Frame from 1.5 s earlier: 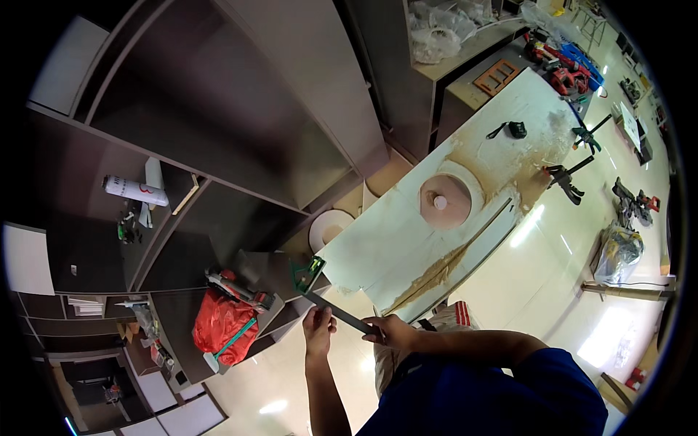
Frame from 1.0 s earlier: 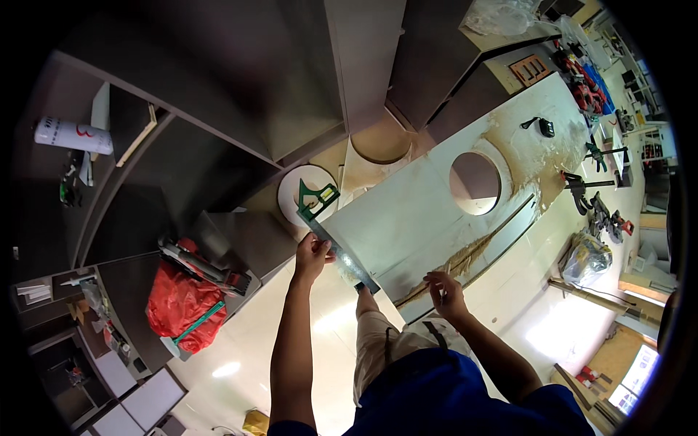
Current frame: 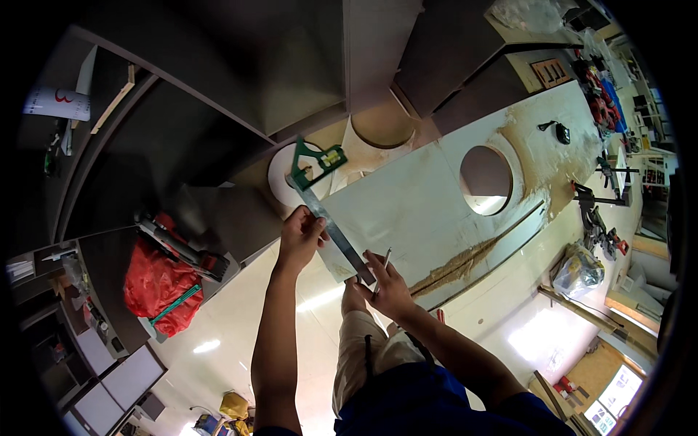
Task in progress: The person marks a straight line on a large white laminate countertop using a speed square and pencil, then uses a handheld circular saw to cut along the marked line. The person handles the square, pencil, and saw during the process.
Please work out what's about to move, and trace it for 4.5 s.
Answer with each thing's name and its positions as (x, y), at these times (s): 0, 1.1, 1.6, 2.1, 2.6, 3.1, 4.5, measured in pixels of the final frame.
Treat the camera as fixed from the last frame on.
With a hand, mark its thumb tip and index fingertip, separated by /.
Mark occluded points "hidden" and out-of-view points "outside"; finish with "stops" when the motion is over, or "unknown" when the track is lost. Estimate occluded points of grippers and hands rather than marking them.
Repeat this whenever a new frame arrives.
green combination square with steel blade: (326, 221) (366, 348) (363, 357) (378, 360) (390, 360) (401, 361) (376, 374)
thin white pencil: (383, 269) hidden hidden hidden hidden (390, 391) (398, 374)
left hand: (324, 217)/(320, 222) (301, 359)/(304, 348) (294, 367)/(294, 353) (322, 374)/(324, 364) (361, 378)/(360, 364) (341, 391)/(357, 373) (332, 384)/(327, 377)
right hand: (357, 285)/(366, 253) (460, 350)/(439, 361) (449, 372)/(428, 380) (461, 371)/(440, 381) (447, 370)/(437, 368) (426, 375)/(437, 354) (378, 400)/(394, 374)

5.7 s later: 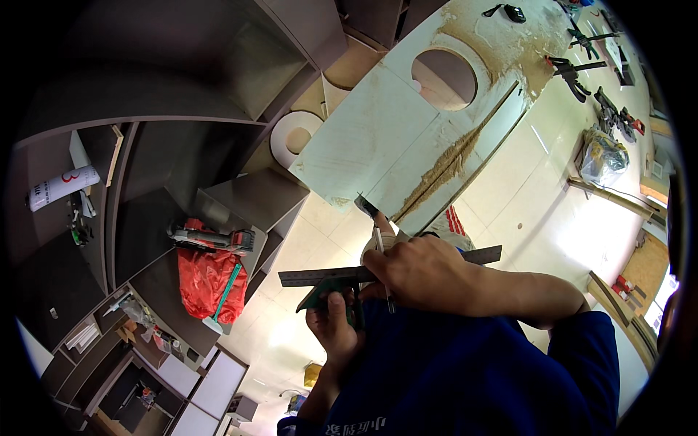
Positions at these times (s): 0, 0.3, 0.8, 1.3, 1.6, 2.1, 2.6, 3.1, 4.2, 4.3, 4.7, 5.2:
green combination square with steel blade: (369, 274) (369, 272) (370, 271) (375, 261) (353, 237) (302, 153) (315, 160) (318, 159) (325, 149) (330, 144) (364, 109) (359, 97)
thin white pencil: (385, 267) (384, 267) (385, 264) (390, 254) (382, 232) (398, 195) (395, 200) (394, 199) (442, 186) (448, 183) (467, 184) (485, 185)
left hand: (334, 293)/(332, 286) (336, 291)/(333, 285) (342, 285)/(339, 282) (347, 276)/(356, 274) (328, 248)/(332, 244) (270, 150)/(274, 154) (290, 154)/(294, 155) (291, 151)/(294, 154) (298, 142)/(300, 147) (304, 136)/(306, 141) (338, 101)/(330, 110) (330, 84)/(330, 94)
right hand: (368, 294)/(387, 270) (368, 292)/(385, 268) (369, 293)/(387, 266) (374, 282)/(389, 254) (368, 258)/(368, 227) (391, 209)/(381, 198) (387, 208)/(378, 203) (385, 204)/(378, 201) (431, 197)/(420, 183) (437, 194)/(428, 181) (455, 189)/(449, 178) (473, 188)/(471, 176)

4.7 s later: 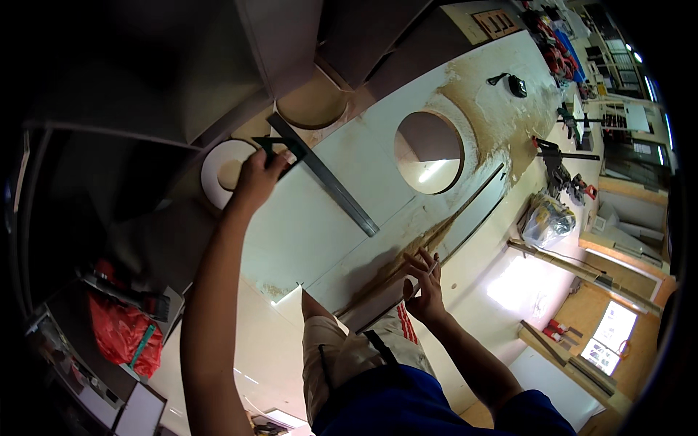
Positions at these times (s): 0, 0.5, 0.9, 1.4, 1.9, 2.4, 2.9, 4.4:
green combination square with steel blade: (318, 169) (315, 151) (332, 153) (343, 144) (356, 138) (339, 149) (302, 178) (252, 223)
thin white pencil: (426, 277) (445, 277) (442, 276) (442, 276) (415, 225) (403, 236) (373, 269) (340, 314)
left hand: (288, 153)/(275, 162) (284, 128)/(280, 141) (305, 127)/(292, 134) (316, 118)/(303, 122) (321, 116)/(309, 119) (308, 126)/(292, 135) (271, 159)/(258, 167) (222, 209)/(218, 213)
right hand: (409, 280)/(407, 269) (430, 278)/(431, 268) (427, 279)/(427, 269) (426, 279)/(425, 269) (401, 244)/(399, 215) (396, 254)/(387, 236) (371, 282)/(361, 269) (325, 312)/(325, 303)

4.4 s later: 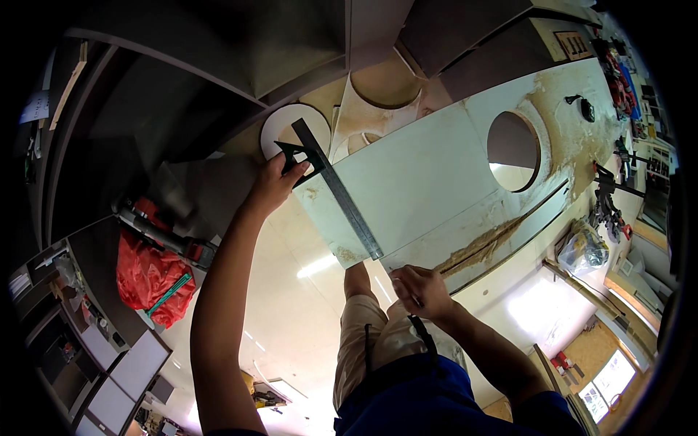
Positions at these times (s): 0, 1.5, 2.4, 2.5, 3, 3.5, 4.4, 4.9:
thin white pencil: (409, 291) (396, 280) (399, 277) stops

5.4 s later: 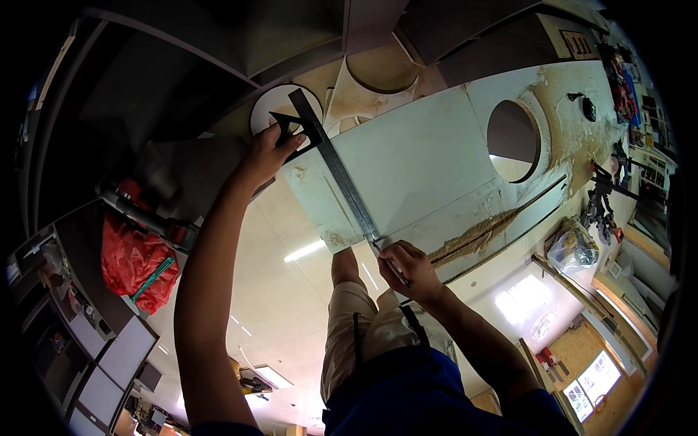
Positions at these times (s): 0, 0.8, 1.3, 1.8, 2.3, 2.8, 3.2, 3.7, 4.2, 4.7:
thin white pencil: (390, 265) (390, 264) (394, 268) (379, 260) (385, 267) (390, 273) (394, 279) (401, 266) (392, 266) (390, 266)
left hand: (304, 137)/(294, 139) (304, 139)/(291, 145) (304, 140)/(291, 143) (306, 143)/(288, 138) (333, 174)/(340, 129) (345, 195)/(354, 117) (349, 194)/(359, 128) (348, 203)/(342, 187) (365, 231)/(349, 191) (366, 232)/(349, 192)
right hand: (383, 261)/(387, 258) (382, 263)/(386, 257) (380, 265)/(382, 256) (372, 257)/(366, 240) (374, 254)/(370, 242) (370, 255)/(368, 243) (380, 267)/(378, 248) (392, 262)/(395, 255) (381, 258)/(387, 253) (380, 259)/(384, 254)

